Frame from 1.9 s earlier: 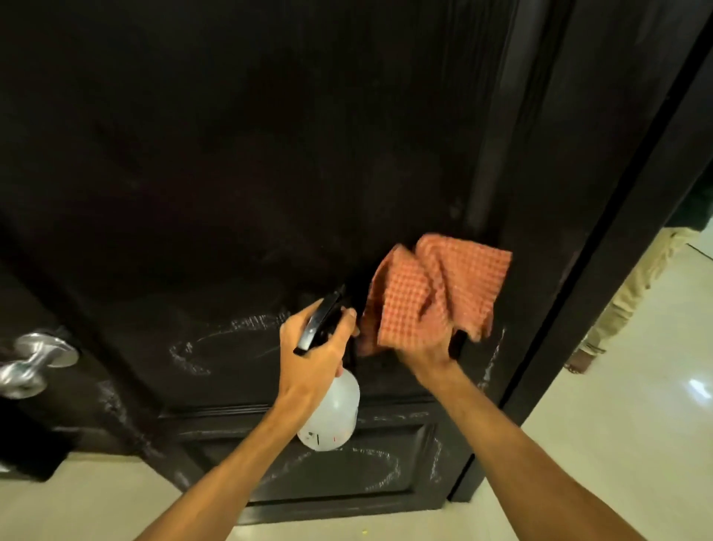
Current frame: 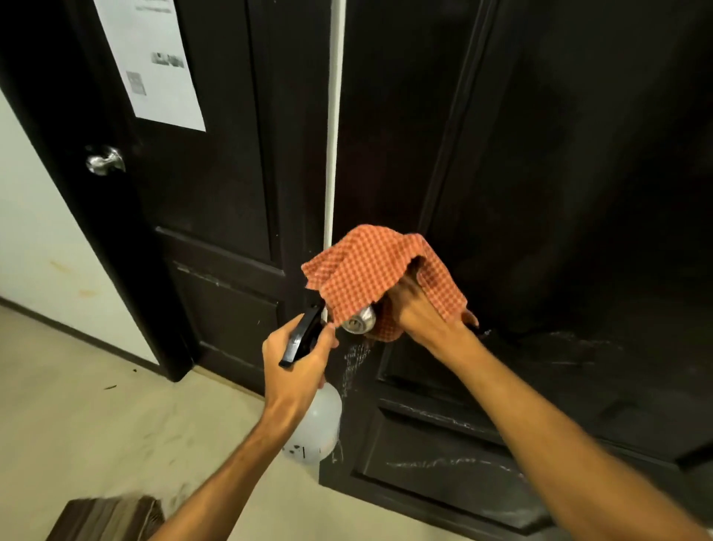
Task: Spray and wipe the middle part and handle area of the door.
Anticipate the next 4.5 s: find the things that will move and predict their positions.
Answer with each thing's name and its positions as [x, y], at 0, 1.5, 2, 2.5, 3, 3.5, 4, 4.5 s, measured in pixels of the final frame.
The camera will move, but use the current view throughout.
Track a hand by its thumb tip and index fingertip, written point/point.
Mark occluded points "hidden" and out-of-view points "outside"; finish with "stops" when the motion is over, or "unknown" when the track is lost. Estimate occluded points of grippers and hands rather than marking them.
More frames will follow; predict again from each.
white spray bottle with black trigger: [311, 404] [567, 464] [638, 489] outside outside [686, 521] [576, 487] [448, 461]
orange checkered cloth: [379, 271] [695, 378] outside outside outside outside [642, 421] [561, 337]
left hand: [325, 325]/[330, 334] [595, 398]/[597, 408] [669, 421]/[672, 432] outside outside outside [595, 416]/[596, 435] [456, 392]/[460, 402]
right hand: [406, 312]/[401, 290] [624, 364]/[651, 338] outside outside outside outside [614, 426]/[621, 401] [534, 357]/[528, 368]

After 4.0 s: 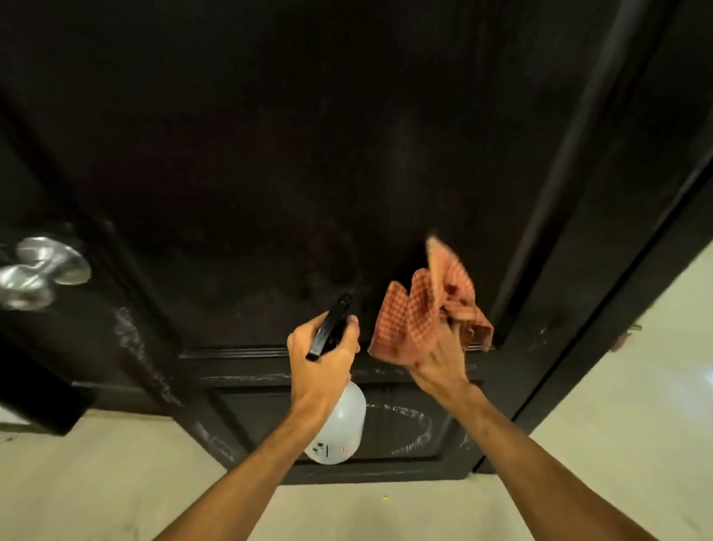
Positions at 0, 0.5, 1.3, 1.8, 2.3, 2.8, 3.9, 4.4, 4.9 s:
white spray bottle with black trigger: [335, 402] [193, 423] [110, 454] [88, 440] [93, 442] [143, 438] [317, 404] [297, 409] [356, 405]
orange checkered cloth: [429, 310] [321, 246] [209, 325] [120, 307] [138, 318] [226, 314] [463, 325] [383, 311] [505, 323]
left hand: [352, 318]/[355, 338] [202, 341]/[204, 352] [113, 377]/[116, 388] [64, 368]/[70, 385] [70, 381]/[77, 390] [130, 382]/[138, 386] [338, 355]/[337, 356] [312, 355]/[313, 360] [382, 356]/[381, 359]
right hand: [404, 324]/[410, 297] [300, 278]/[303, 292] [225, 347]/[208, 328] [122, 331]/[109, 304] [158, 334]/[162, 328] [215, 341]/[209, 314] [435, 326]/[442, 311] [377, 328]/[378, 308] [472, 324]/[497, 297]

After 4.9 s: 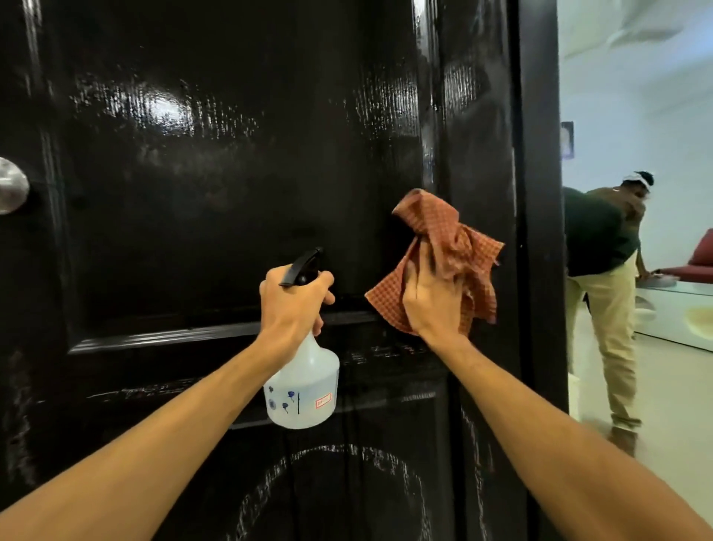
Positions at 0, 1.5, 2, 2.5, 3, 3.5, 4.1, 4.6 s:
white spray bottle with black trigger: [302, 361] [290, 411] [182, 445] [57, 497] outside outside outside outside
orange checkered cloth: [443, 259] [458, 305] [336, 286] [244, 340] [105, 330] [37, 442] [182, 388] [262, 379]
left hand: [325, 274]/[325, 284] [314, 321]/[315, 331] [203, 349]/[203, 362] [93, 381]/[96, 398] outside outside [41, 449]/[45, 455] [148, 432]/[149, 449]
right hand: [413, 263]/[429, 240] [423, 319]/[431, 322] [295, 304]/[308, 289] [215, 364]/[224, 348] [92, 364]/[95, 362] [32, 469]/[12, 435] [182, 424]/[185, 407] [232, 407]/[235, 387]

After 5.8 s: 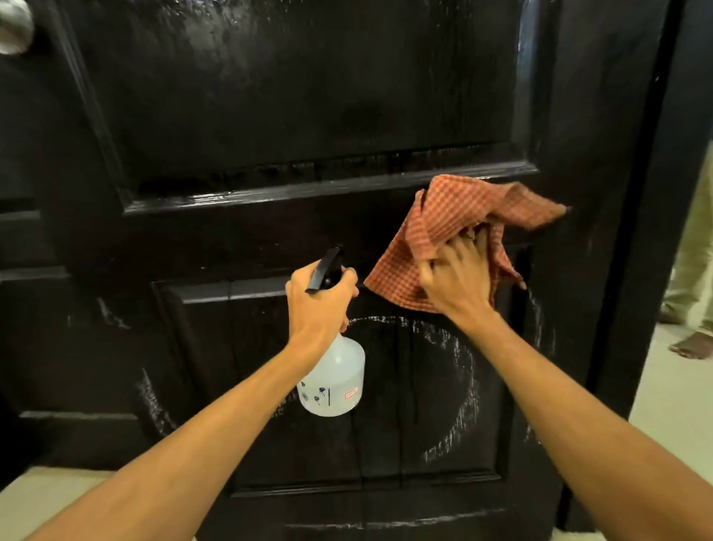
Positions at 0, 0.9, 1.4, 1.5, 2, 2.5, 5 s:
white spray bottle with black trigger: [331, 354] [415, 339] [395, 336] [386, 339] [303, 355] [111, 401] outside
orange checkered cloth: [462, 229] [561, 227] [591, 192] [569, 232] [423, 225] [239, 262] hidden
left hand: [348, 271]/[349, 281] [437, 257]/[440, 267] [414, 254]/[416, 263] [403, 257]/[404, 265] [314, 266]/[315, 280] [119, 305]/[124, 320] outside
right hand: [423, 242]/[433, 237] [534, 240]/[541, 228] [542, 190]/[557, 174] [499, 234]/[522, 196] [385, 239]/[395, 246] [233, 293]/[232, 277] unknown

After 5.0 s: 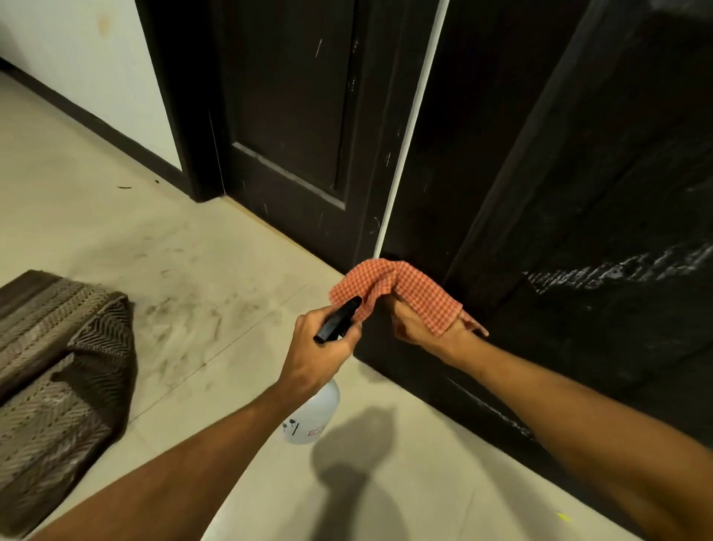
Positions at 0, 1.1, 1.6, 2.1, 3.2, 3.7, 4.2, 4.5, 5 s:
white spray bottle with black trigger: [313, 393] [328, 391] [323, 408] [340, 410] [395, 442] [416, 441] [429, 414] [429, 386] [438, 358]
orange checkered cloth: hidden hidden [390, 366] [402, 321] [463, 393] [520, 408] [515, 330] [493, 277] [513, 253]
left hand: [353, 323]/[353, 329] [358, 330]/[356, 338] [357, 347]/[358, 352] [372, 349]/[371, 356] [430, 390]/[435, 394] [453, 381]/[452, 390] [467, 344]/[466, 349] [471, 303]/[467, 310] [489, 263]/[487, 268]

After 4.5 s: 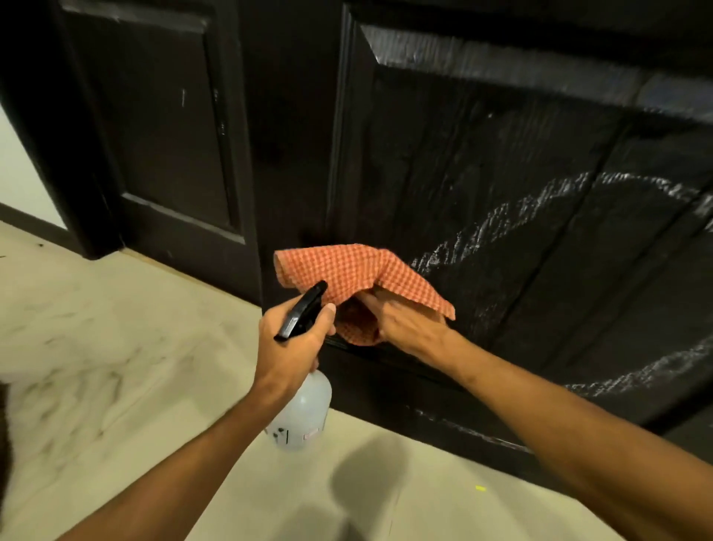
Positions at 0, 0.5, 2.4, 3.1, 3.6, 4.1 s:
white spray bottle with black trigger: [299, 390] [285, 361] [438, 349] [475, 350] [499, 348] [544, 348]
orange checkered cloth: [359, 281] [358, 257] [644, 290] [685, 242] [703, 255] outside
left hand: [327, 307]/[326, 314] [319, 269]/[316, 273] [488, 251]/[487, 272] [528, 263]/[527, 274] [548, 257]/[548, 271] [604, 254]/[607, 262]
right hand: [382, 310]/[365, 290] [373, 307]/[346, 285] [606, 264]/[613, 263] [620, 248]/[616, 253] [658, 261]/outside outside

